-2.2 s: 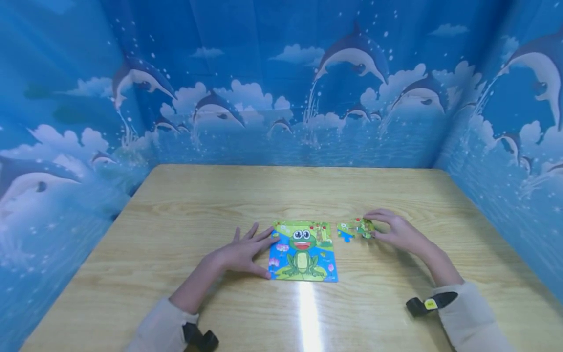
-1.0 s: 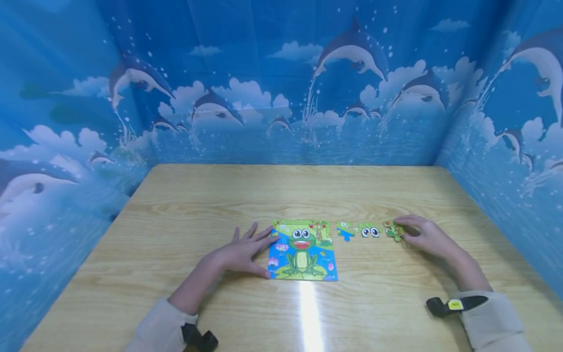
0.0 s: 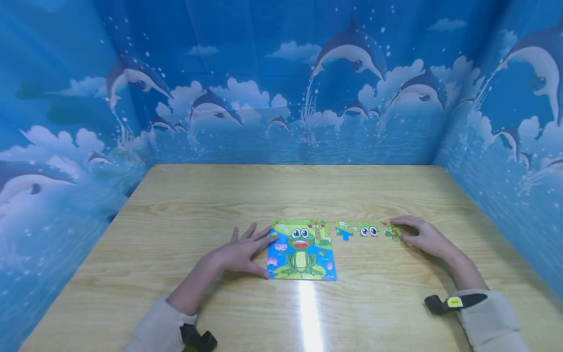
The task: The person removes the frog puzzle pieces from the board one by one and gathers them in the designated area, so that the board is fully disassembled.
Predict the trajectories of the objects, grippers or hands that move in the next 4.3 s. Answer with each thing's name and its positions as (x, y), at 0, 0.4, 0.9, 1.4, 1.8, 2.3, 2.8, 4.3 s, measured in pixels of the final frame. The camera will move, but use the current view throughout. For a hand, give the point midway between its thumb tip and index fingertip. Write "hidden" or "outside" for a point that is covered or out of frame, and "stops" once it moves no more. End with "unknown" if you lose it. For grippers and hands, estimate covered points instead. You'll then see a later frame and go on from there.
right hand: (394, 229) (395, 225) (372, 220) (336, 224) (309, 233) (288, 240) (286, 246) (286, 245)

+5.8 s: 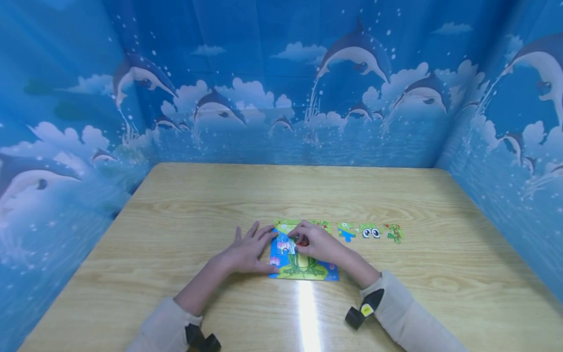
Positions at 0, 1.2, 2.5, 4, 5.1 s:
blue puzzle piece with pink lotus: (285, 244) (325, 241) (350, 252) (351, 252) hidden
right hand: (291, 243) (332, 241) (356, 251) (357, 250) (304, 244)

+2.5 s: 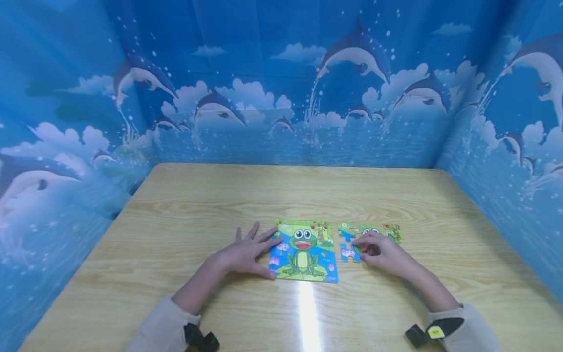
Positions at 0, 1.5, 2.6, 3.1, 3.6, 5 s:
right hand: (356, 252) (357, 250) (304, 244) (303, 245) (302, 245) (306, 240)

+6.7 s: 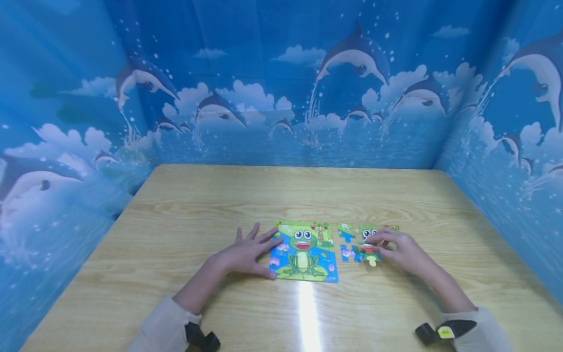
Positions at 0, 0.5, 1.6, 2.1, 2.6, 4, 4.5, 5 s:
right hand: (371, 246) (377, 247) (377, 248) (376, 246) (352, 244) (319, 248) (320, 246) (323, 242)

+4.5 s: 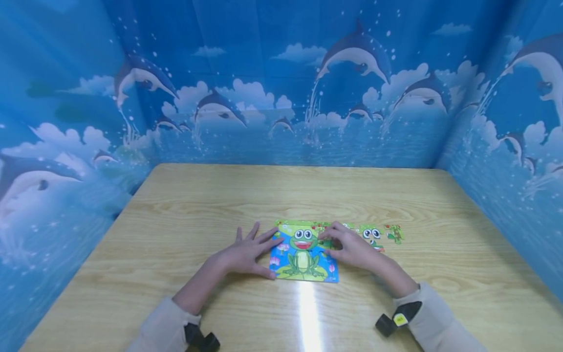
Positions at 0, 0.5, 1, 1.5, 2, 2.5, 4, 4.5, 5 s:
blue and green pond puzzle piece: (324, 249) (324, 250) (324, 249) (324, 250) (326, 245) (349, 245) (400, 249) (403, 254) (403, 255)
right hand: (321, 246) (323, 242) (321, 247) (320, 249) (327, 245) (350, 246) (402, 253) (404, 259) (404, 258)

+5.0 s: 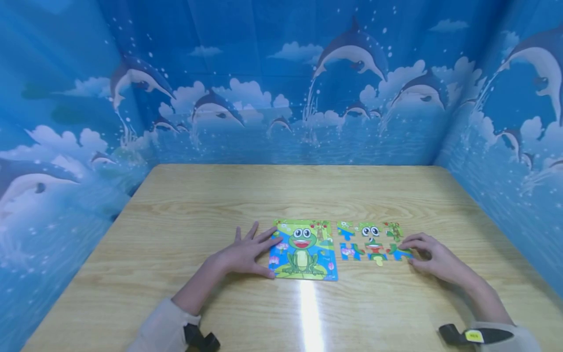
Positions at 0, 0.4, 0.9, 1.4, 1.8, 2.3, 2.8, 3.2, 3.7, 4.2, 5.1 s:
right hand: (403, 255) (403, 255) (403, 254) (404, 247) (382, 240) (333, 240) (298, 251) (287, 255) (285, 258) (284, 258) (289, 250)

